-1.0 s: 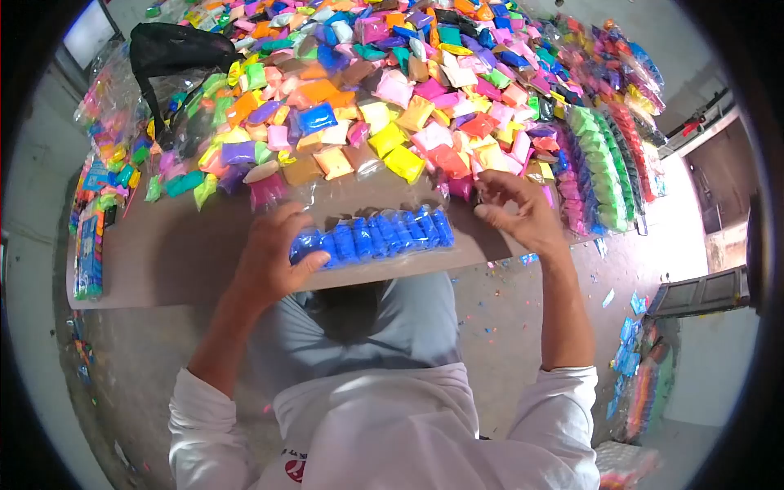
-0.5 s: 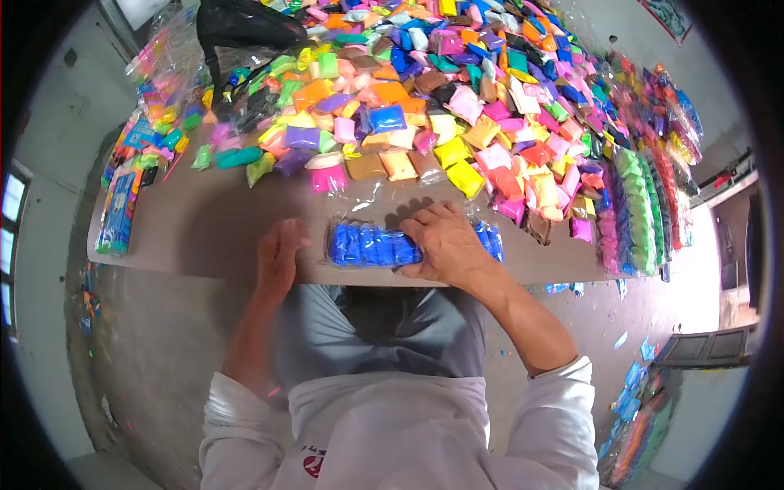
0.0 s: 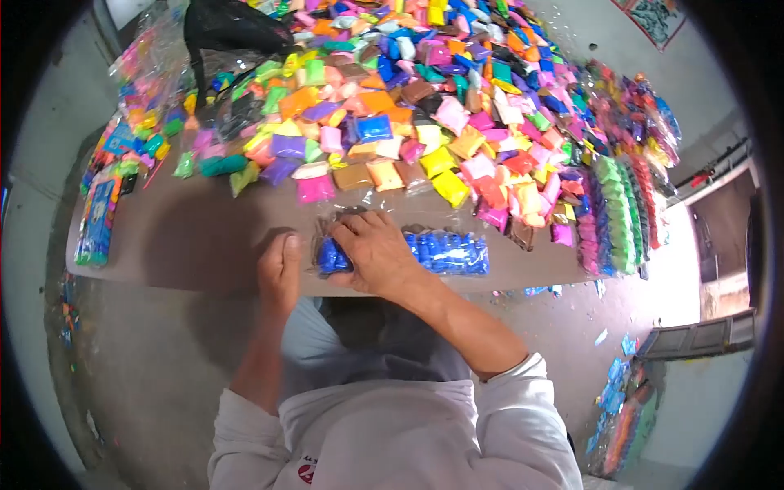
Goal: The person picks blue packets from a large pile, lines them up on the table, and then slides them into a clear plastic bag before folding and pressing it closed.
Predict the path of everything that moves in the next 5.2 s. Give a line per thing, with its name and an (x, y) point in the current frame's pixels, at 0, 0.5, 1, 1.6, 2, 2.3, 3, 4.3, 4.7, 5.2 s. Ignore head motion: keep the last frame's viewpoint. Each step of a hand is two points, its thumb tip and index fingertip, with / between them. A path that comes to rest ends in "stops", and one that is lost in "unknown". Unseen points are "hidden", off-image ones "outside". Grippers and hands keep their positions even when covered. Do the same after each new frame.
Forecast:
clear plastic bag of blue packets: (403, 252) (403, 253) (415, 251) (409, 252) (405, 252) (406, 247) (411, 256) (420, 253) (415, 253) (413, 253)
left hand: (292, 238)/(301, 240) (308, 230)/(307, 230) (397, 251)/(393, 233) (394, 243)/(387, 234) (408, 244)/(397, 243) (406, 235)/(394, 235) (395, 240)/(387, 232) (414, 263)/(418, 250) (414, 264)/(414, 253) (413, 269)/(413, 255)
right hand: (341, 278)/(334, 229) (484, 250)/(491, 226) (473, 242)/(474, 241) (422, 210)/(419, 190) (422, 204)/(421, 195) (428, 216)/(430, 211) (439, 256)/(432, 245) (497, 227)/(495, 246) (487, 237)/(489, 248) (493, 234)/(497, 233)

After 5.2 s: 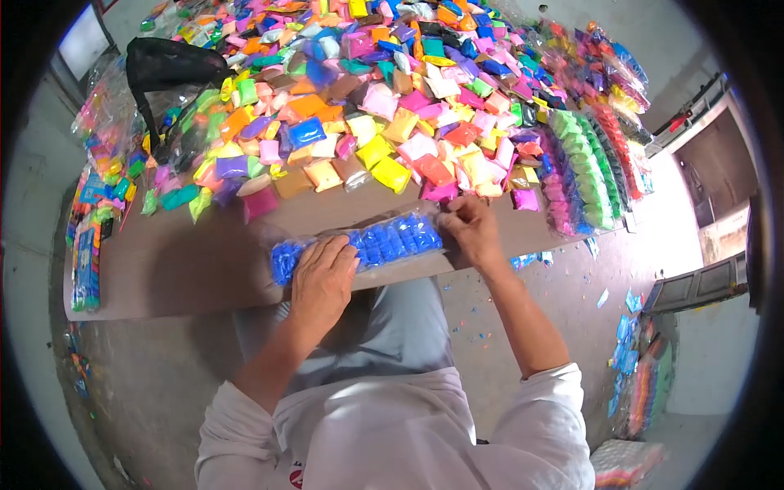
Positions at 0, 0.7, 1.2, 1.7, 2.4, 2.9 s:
left hand: (354, 263)/(351, 249) (350, 263)/(348, 251) (233, 228)/(233, 234) (269, 215)/(256, 253) (262, 258)/(262, 282) (270, 261)/(262, 270)
right hand: (443, 213)/(448, 211) (371, 244)/(376, 228) (356, 256)/(360, 243) stops

